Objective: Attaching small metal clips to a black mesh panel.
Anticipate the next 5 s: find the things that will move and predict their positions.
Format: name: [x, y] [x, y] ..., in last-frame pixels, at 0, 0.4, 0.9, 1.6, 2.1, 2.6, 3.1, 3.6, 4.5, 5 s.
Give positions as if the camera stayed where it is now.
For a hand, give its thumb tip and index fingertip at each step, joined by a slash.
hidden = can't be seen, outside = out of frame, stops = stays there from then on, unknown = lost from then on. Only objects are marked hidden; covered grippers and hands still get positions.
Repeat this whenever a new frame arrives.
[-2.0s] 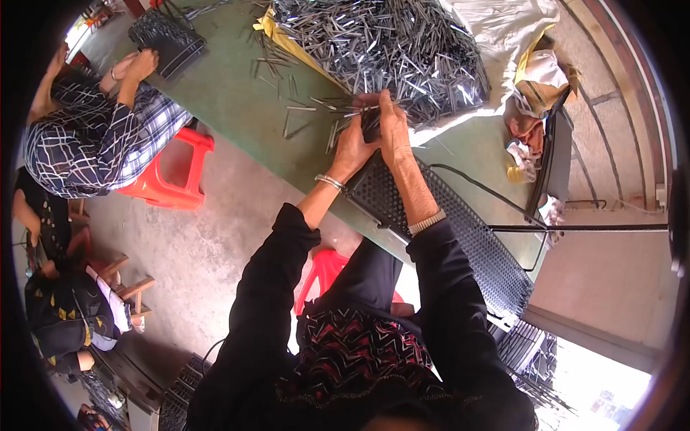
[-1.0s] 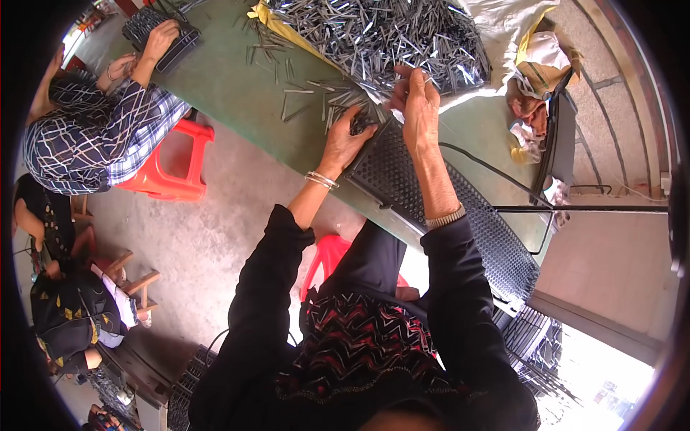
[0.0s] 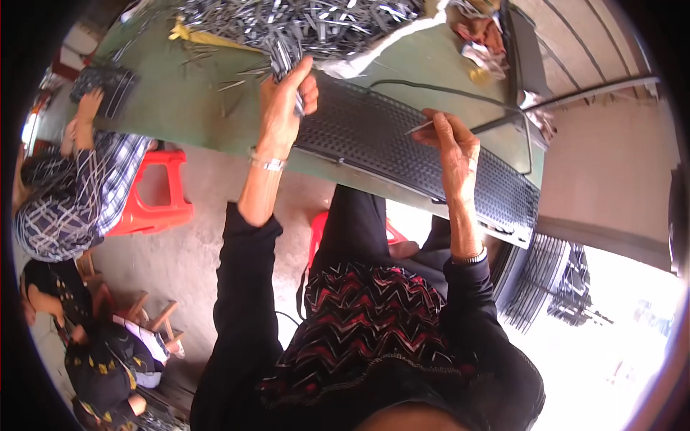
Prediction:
bundle of small metal clips: [287, 67] [428, 180] [442, 191] [446, 192] [449, 191] [452, 194] [448, 191] [449, 192] [451, 196] [458, 203]
left hand: [309, 61]/[305, 77] [446, 178]/[446, 186] [460, 193]/[458, 194] [465, 196]/[458, 199] [465, 200]/[457, 207] [466, 204]/[456, 211] [466, 198]/[460, 203] [465, 200]/[463, 203] [467, 200]/[468, 202] [474, 207]/[475, 212]
right hand: [440, 115]/[425, 113] [467, 193]/[469, 185] [454, 215]/[463, 207] [499, 193]/[494, 192] [487, 151]/[489, 149] [479, 150]/[480, 143] [487, 179]/[484, 177] [488, 153]/[488, 151] [502, 156]/[502, 155] [490, 155]/[490, 151]

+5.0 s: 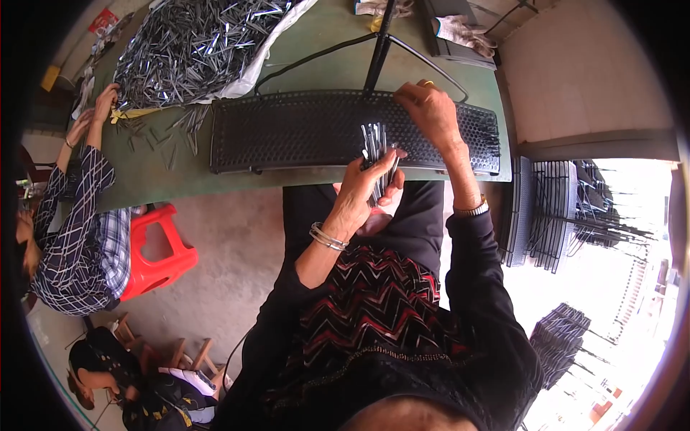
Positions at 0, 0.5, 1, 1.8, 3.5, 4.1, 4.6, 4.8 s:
bundle of small metal clips: [376, 154] [383, 164] [384, 162] [369, 149] [395, 149] [405, 133] [413, 139] [418, 135]
left hand: [392, 151]/[404, 156] [399, 162]/[410, 167] [399, 156]/[410, 166] [390, 142]/[394, 152] [413, 156]/[405, 160] [420, 127]/[413, 149] [427, 131]/[415, 154] [431, 128]/[416, 152]
right hand: [401, 94]/[401, 91] [393, 141]/[393, 148] [395, 132]/[392, 140] [426, 117]/[415, 122] [398, 127]/[404, 126] [430, 89]/[429, 100] [461, 89]/[451, 101] [459, 85]/[452, 100]

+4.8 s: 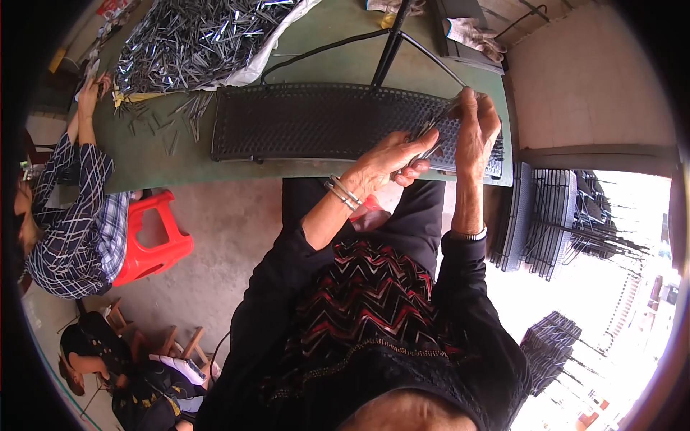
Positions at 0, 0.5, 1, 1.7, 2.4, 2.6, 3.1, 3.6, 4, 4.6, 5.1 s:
bundle of small metal clips: [425, 137] [426, 129] [414, 132] [414, 159] [396, 105] [412, 121] [389, 133] [403, 161] [390, 135] [399, 149] [392, 152]
left hand: [439, 130]/[422, 153] [433, 120]/[431, 147] [420, 104]/[424, 131] [432, 142]/[436, 156] [430, 103]/[422, 98] [443, 125]/[426, 105] [413, 127]/[413, 129] [425, 156]/[430, 160] [401, 114]/[409, 120] [417, 145]/[420, 143] [414, 153]/[416, 152]
right hand: [471, 90]/[462, 104] [472, 96]/[464, 107] [421, 143]/[425, 133] [451, 100]/[401, 110] [442, 117]/[409, 99] [400, 133]/[400, 111] [418, 126]/[396, 120] [440, 110]/[427, 114] [416, 155]/[416, 142] [429, 135]/[427, 125] [425, 139]/[421, 143]

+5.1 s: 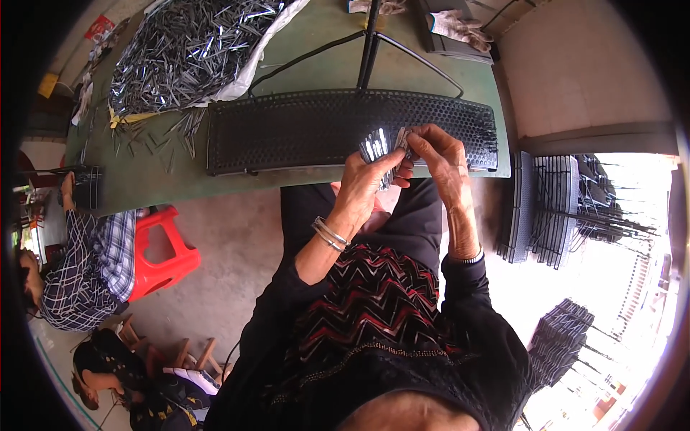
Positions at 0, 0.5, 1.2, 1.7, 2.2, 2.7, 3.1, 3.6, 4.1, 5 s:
small metal clip: hidden hidden [403, 153] [424, 102] hidden hidden hidden hidden hidden hidden
right hand: [412, 135]/[409, 140] [409, 143]/[408, 142] [408, 141]/[406, 139] [433, 98]/[432, 97] [409, 90]/[410, 86] [405, 93]/[407, 87] [404, 137]/[403, 139] [431, 93]/[430, 93] [409, 94]/[413, 90] [421, 88]/[425, 87]

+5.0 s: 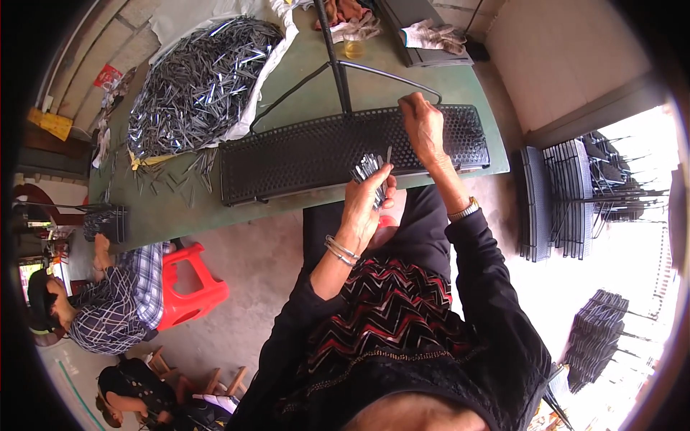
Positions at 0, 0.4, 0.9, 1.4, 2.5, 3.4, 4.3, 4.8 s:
bundle of small metal clips: [371, 173] [374, 165] [383, 162] [385, 163] [386, 159] [385, 159] [386, 154] [392, 154]
left hand: [386, 165]/[389, 169] [393, 157]/[393, 161] [396, 152]/[401, 150] [397, 153]/[402, 156] [399, 152]/[402, 152] [403, 153]/[405, 151] [398, 144]/[403, 147] [407, 151]/[409, 151]
right hand: [403, 102]/[406, 100] [403, 117]/[408, 119] [425, 103]/[426, 102] [410, 107]/[410, 104] [416, 98]/[421, 99] [405, 143]/[406, 151] [422, 136]/[422, 129] [422, 147]/[421, 143]

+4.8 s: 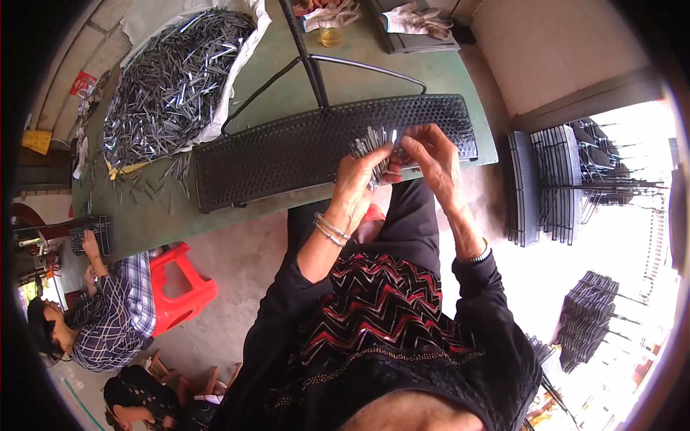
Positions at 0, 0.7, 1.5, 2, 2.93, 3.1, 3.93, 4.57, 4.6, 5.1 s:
small metal clip: [395, 140] [416, 117] hidden hidden hidden hidden hidden hidden hidden hidden
small metal clip: hidden hidden hidden hidden [393, 158] [421, 112] hidden hidden hidden hidden
right hand: [405, 143]/[404, 139] [428, 108]/[425, 107] [414, 87]/[410, 85] [405, 97]/[403, 92] [402, 138]/[399, 139] [427, 104]/[426, 105] [407, 97]/[408, 93] [403, 139]/[401, 140] [413, 128]/[411, 129] [426, 89]/[429, 88]

